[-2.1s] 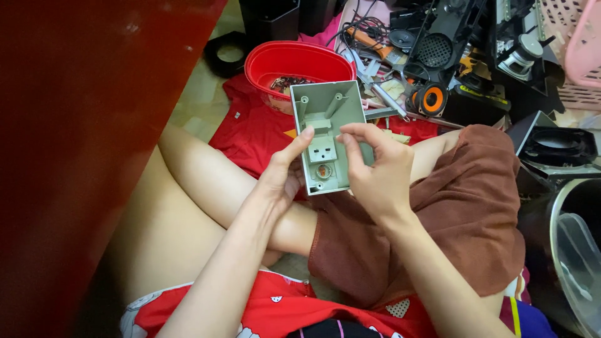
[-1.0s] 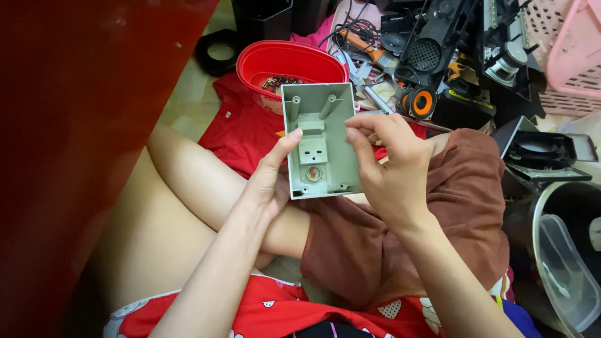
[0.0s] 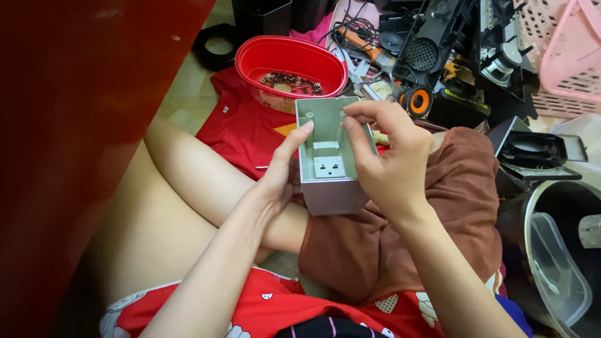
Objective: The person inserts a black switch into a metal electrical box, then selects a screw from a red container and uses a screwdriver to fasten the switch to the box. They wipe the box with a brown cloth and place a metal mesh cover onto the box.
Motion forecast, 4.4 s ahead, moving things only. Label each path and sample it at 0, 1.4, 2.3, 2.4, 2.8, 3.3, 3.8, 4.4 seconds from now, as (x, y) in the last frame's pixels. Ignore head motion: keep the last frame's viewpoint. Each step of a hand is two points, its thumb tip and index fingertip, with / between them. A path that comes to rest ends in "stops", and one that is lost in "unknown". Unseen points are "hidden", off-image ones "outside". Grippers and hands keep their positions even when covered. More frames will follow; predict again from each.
gray open electrical box: (332, 153) (328, 153) (331, 154) (330, 154) (331, 155) (336, 153) (333, 154) (345, 163)
left hand: (315, 120)/(318, 152) (332, 140)/(313, 161) (338, 138)/(319, 162) (338, 138)/(320, 162) (338, 140)/(319, 162) (328, 132)/(317, 156) (321, 136)/(310, 157) (337, 149)/(323, 169)
right hand: (345, 121)/(339, 116) (329, 176)/(329, 168) (337, 177)/(339, 168) (335, 178)/(335, 166) (332, 179)/(331, 171) (397, 116)/(401, 109) (357, 158)/(351, 146) (352, 158)/(353, 144)

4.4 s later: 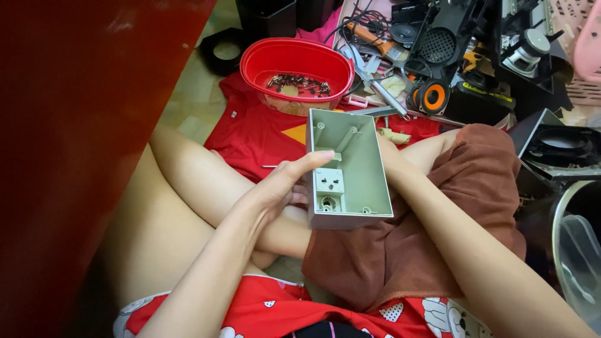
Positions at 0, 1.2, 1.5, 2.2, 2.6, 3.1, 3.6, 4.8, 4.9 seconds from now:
gray open electrical box: (347, 168) (355, 170) (347, 159) (318, 134) (324, 147) stops
yellow and red screwdriver: (269, 166) (435, 113) (455, 110) (455, 119) (412, 140) (392, 149) (392, 151) (366, 157) (367, 156)
left hand: (336, 155)/(325, 174) (343, 153)/(333, 175) (325, 151)/(336, 165) (303, 139)/(301, 147) (309, 155)/(310, 158) stops
right hand: (359, 160)/(359, 145) (471, 113)/(470, 112) (506, 112)/(478, 107) (485, 113)/(480, 100) (422, 137)/(427, 126) (395, 152)/(400, 135) (396, 150)/(399, 136) (378, 186)/(372, 141) (384, 179)/(384, 145)

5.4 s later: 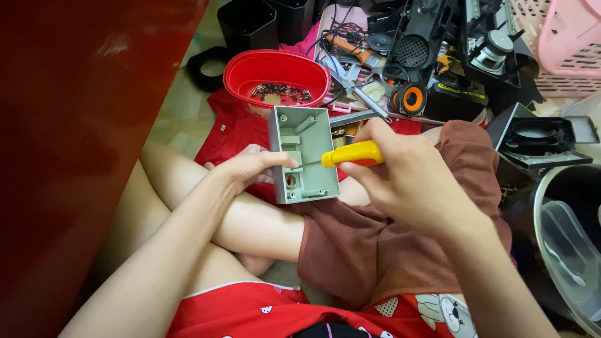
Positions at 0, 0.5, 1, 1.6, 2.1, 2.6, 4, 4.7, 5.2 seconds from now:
yellow and red screwdriver: (345, 156) (336, 158) (337, 158) (340, 162) (339, 169) (346, 165) (345, 169) (345, 163) (346, 164)
right hand: (349, 172)/(360, 145) (332, 173)/(344, 152) (342, 176)/(338, 147) (347, 179)/(346, 153) (338, 187)/(345, 151) (350, 158)/(363, 162) (351, 191)/(349, 166) (354, 176)/(343, 160) (353, 181)/(355, 162)

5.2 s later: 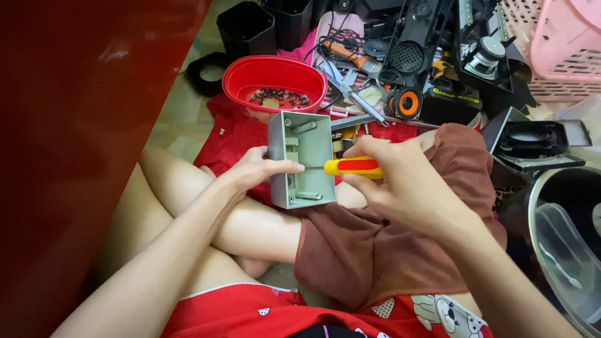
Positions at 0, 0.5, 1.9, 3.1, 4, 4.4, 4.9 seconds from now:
yellow and red screwdriver: (345, 166) (348, 163) (339, 163) (343, 165) (334, 174) (337, 172) (332, 165)
right hand: (352, 182)/(353, 164) (360, 180)/(362, 153) (346, 177)/(343, 153) (351, 180)/(357, 159) (336, 185)/(347, 164) (332, 168)/(353, 172) (351, 180)/(337, 156)

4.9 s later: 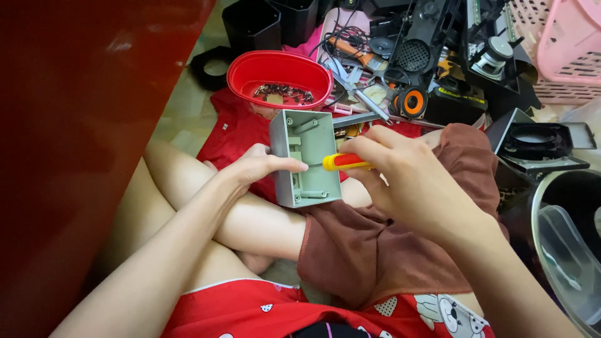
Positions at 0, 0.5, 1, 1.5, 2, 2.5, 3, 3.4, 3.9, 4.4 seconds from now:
gray open electrical box: (304, 159) (302, 161) (303, 159) (301, 160) (260, 142) (269, 155) (255, 154) (246, 153) (249, 157) (251, 155)
yellow and red screwdriver: (339, 161) (341, 167) (337, 163) (339, 164) (303, 127) (279, 133) (275, 138) (267, 139) (274, 135) (281, 132)
left hand: (298, 169)/(293, 164) (296, 173)/(294, 162) (298, 172)/(296, 161) (296, 171)/(289, 163) (265, 152)/(264, 145) (280, 172)/(280, 165) (290, 168)/(269, 142) (297, 143)/(281, 132) (301, 141)/(287, 145) (312, 149)/(295, 144)
right hand: (358, 176)/(345, 152) (340, 160)/(360, 153) (350, 174)/(346, 162) (357, 186)/(352, 157) (310, 134)/(306, 117) (296, 138)/(276, 122) (283, 149)/(278, 125) (263, 140)/(273, 123) (274, 134)/(291, 123) (275, 131)/(296, 123)

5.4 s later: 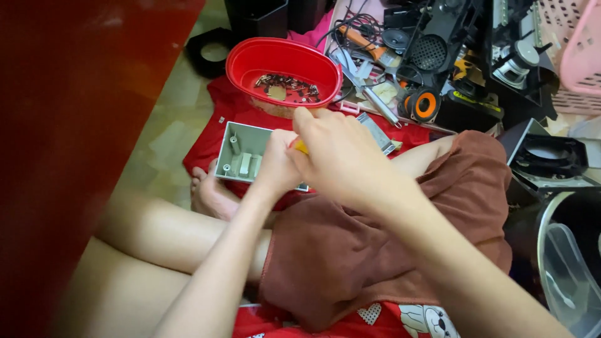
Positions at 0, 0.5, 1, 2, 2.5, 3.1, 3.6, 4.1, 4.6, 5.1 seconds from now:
yellow and red screwdriver: (300, 146) (302, 126) (293, 141) (281, 134) (280, 127) (277, 133) (275, 139) (287, 135) (286, 131) (278, 144)
left hand: (311, 148)/(303, 150) (317, 140)/(300, 128) (310, 144)/(304, 138) (288, 134)/(267, 126) (301, 143)/(280, 126) (299, 133)/(301, 148) (304, 149)/(297, 155) (295, 155)/(297, 152) (287, 143)/(280, 147) (288, 153)/(285, 143)
right hand: (294, 152)/(304, 128) (290, 126)/(320, 126) (290, 156)/(292, 132) (284, 142)/(288, 117) (266, 128)/(304, 129) (277, 125)/(306, 116) (279, 149)/(288, 126) (281, 134)/(305, 109) (277, 135)/(303, 123) (289, 144)/(290, 120)

